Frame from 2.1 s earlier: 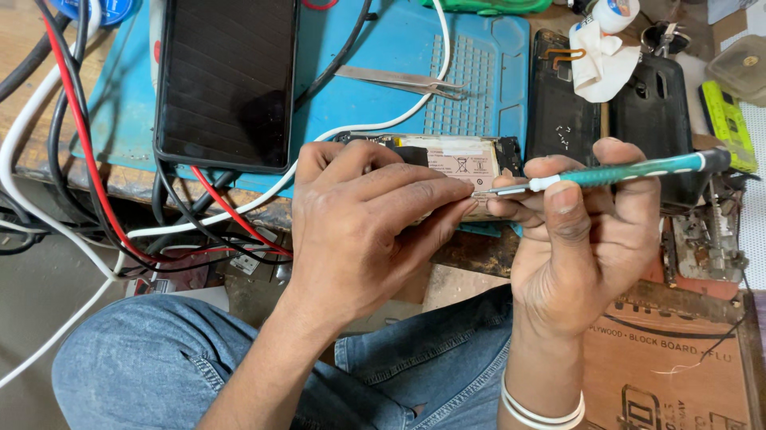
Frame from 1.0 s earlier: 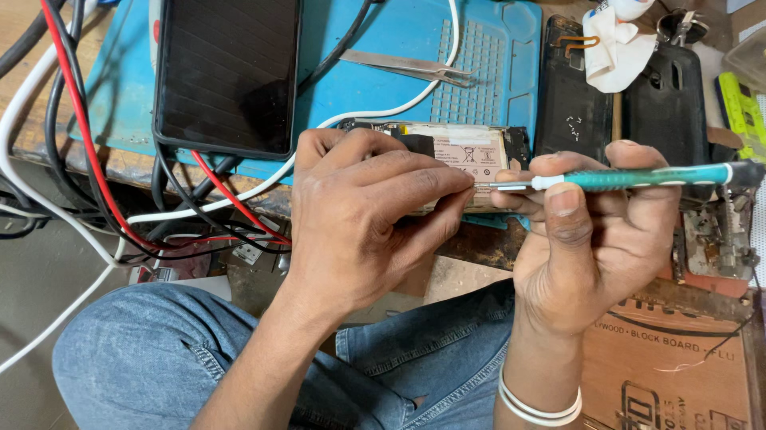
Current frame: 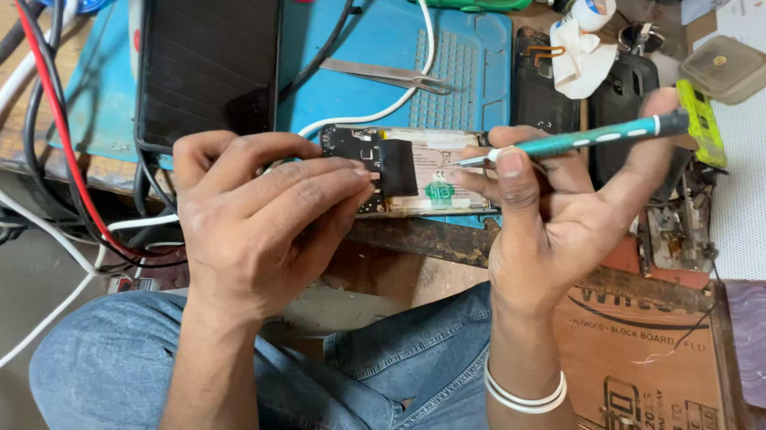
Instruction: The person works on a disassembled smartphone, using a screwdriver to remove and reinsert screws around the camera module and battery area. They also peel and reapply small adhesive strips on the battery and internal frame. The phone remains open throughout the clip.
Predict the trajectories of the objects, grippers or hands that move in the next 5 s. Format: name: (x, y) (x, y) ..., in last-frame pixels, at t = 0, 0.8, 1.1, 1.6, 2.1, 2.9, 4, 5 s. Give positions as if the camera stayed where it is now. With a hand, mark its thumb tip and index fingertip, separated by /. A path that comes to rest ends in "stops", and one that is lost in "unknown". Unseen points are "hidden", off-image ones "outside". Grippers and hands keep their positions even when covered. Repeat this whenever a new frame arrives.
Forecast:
teal precision screwdriver: (574, 141) (476, 117) (468, 121) (443, 105) (409, 89) (519, 168) (486, 177) (492, 161)
left hand: (371, 180)/(365, 170) (359, 194)/(348, 182) (356, 195)/(345, 183) (360, 193)/(343, 187) (372, 189)/(347, 181) (362, 196)/(339, 190) (366, 203)/(345, 191) (362, 214)/(352, 189)
right hand: (514, 152)/(649, 101) (435, 151)/(564, 109) (420, 148)/(567, 84) (401, 124)/(504, 42) (383, 130)/(474, 27) (470, 173)/(658, 137) (438, 187)/(595, 149) (440, 183)/(584, 139)

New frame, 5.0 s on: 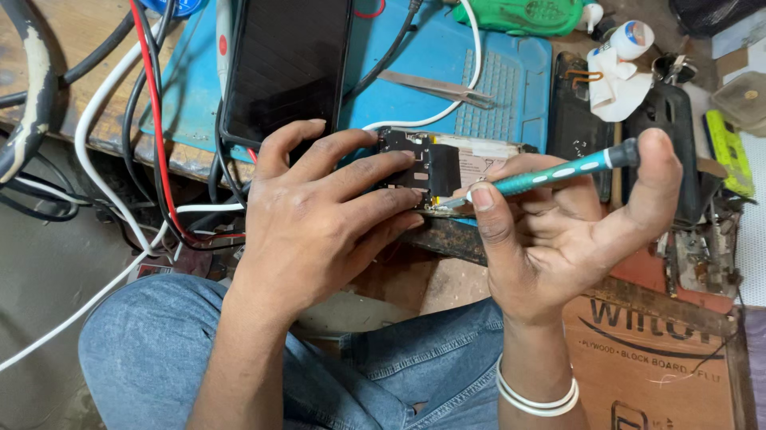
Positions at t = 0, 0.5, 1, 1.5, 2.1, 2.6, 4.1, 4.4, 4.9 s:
teal precision screwdriver: (541, 178) (524, 182) (482, 166) (495, 158) (511, 162) (504, 160) (480, 121) (614, 241) outside
left hand: (416, 216)/(409, 193) (417, 218)/(412, 192) (418, 222)/(404, 198) (413, 270)/(406, 191) (403, 245)/(411, 193) (407, 252)/(409, 198) (421, 243)/(418, 199) (411, 254)/(410, 208) (434, 272)/(440, 183)
right hand: (487, 195)/(631, 165) (463, 198)/(606, 149) (442, 187)/(540, 122) (444, 176)/(561, 111) (457, 183)/(583, 123) (455, 182)/(584, 109) (454, 204)/(633, 15) (525, 221)/(630, 176) (755, 216)/outside

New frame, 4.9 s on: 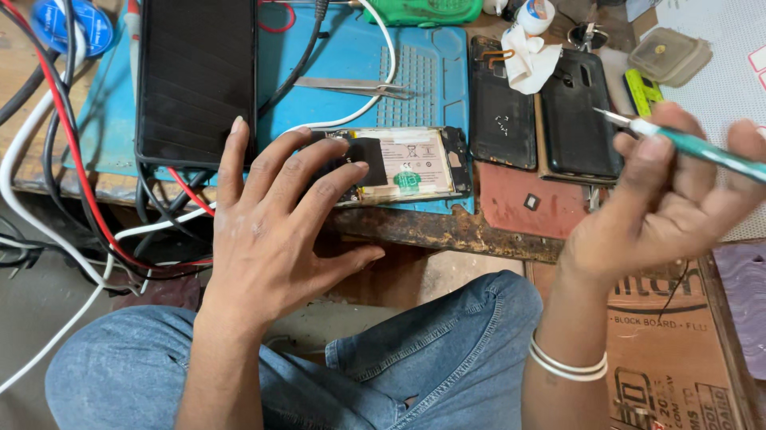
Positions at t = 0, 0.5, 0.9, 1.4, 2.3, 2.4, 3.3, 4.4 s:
teal precision screwdriver: (692, 146) (725, 146) (694, 126) (659, 103) hidden hidden (549, 121) (595, 127)
left hand: (377, 251)/(360, 165) (396, 254)/(363, 168) (389, 247)/(369, 170) (384, 240)/(367, 169) (387, 235)/(365, 171) stops
right hand: (657, 144)/(716, 137) (708, 164)/(739, 162) (723, 159)/(752, 155) (627, 101)/(647, 91) (759, 236)/(759, 225) (740, 227)/(750, 214) (548, 135)/(564, 76) (566, 121)/(588, 123)

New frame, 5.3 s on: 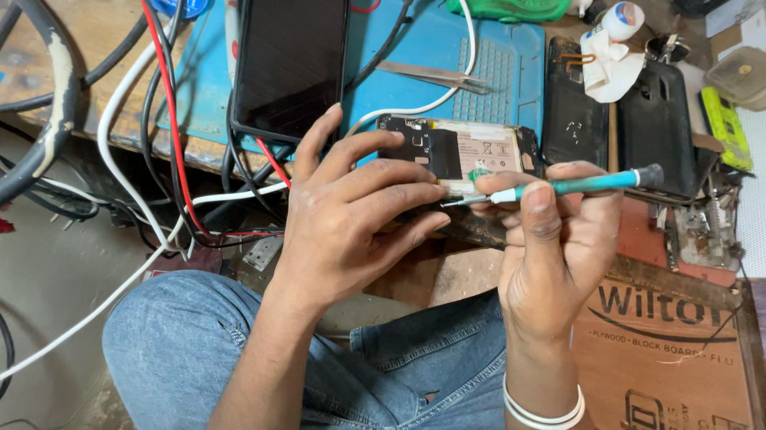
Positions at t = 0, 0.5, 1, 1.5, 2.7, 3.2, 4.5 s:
teal precision screwdriver: (563, 188) (558, 196) (560, 204) (548, 187) (765, 148) (541, 93) (496, 25)
left hand: (443, 216)/(437, 189) (438, 215)/(431, 200) (438, 212)/(431, 201) (446, 214)/(432, 206) (437, 241)/(411, 216) (436, 222)/(413, 152) (385, 222)/(351, 181)
right hand: (544, 191)/(552, 173) (539, 199)/(549, 185) (522, 201)/(553, 192) (494, 201)/(645, 172) (720, 158)/outside (492, 119)/(642, 65) (453, 59)/outside

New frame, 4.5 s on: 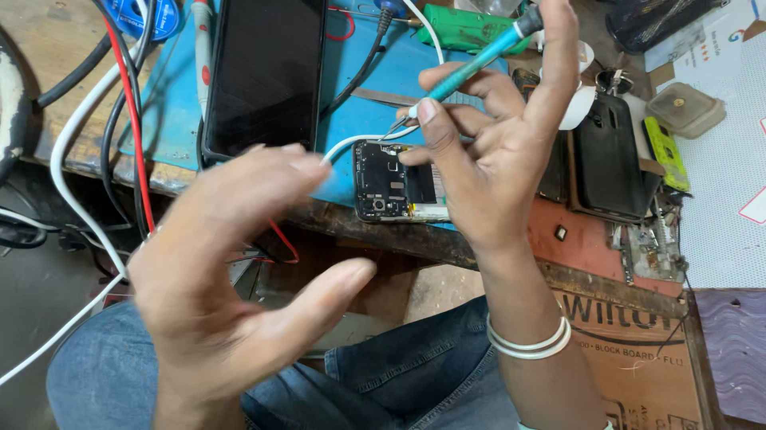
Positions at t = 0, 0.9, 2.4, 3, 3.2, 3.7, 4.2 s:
teal precision screwdriver: (464, 73) (412, 82) (395, 80) (403, 82) (405, 85) (393, 88) (629, 122)
left hand: (363, 254)/(330, 215) (386, 241)/(367, 212) (388, 227)/(358, 187) (393, 227)/(367, 180) (392, 226)/(368, 180) (393, 224)/(366, 175) (406, 221)/(378, 172)
right hand: (426, 102)/(558, 10) (373, 110)/(470, 11) (372, 114)/(468, 19) (372, 113)/(439, 64) (376, 112)/(441, 65) (378, 122)/(432, 58) (585, 143)/(728, 118)

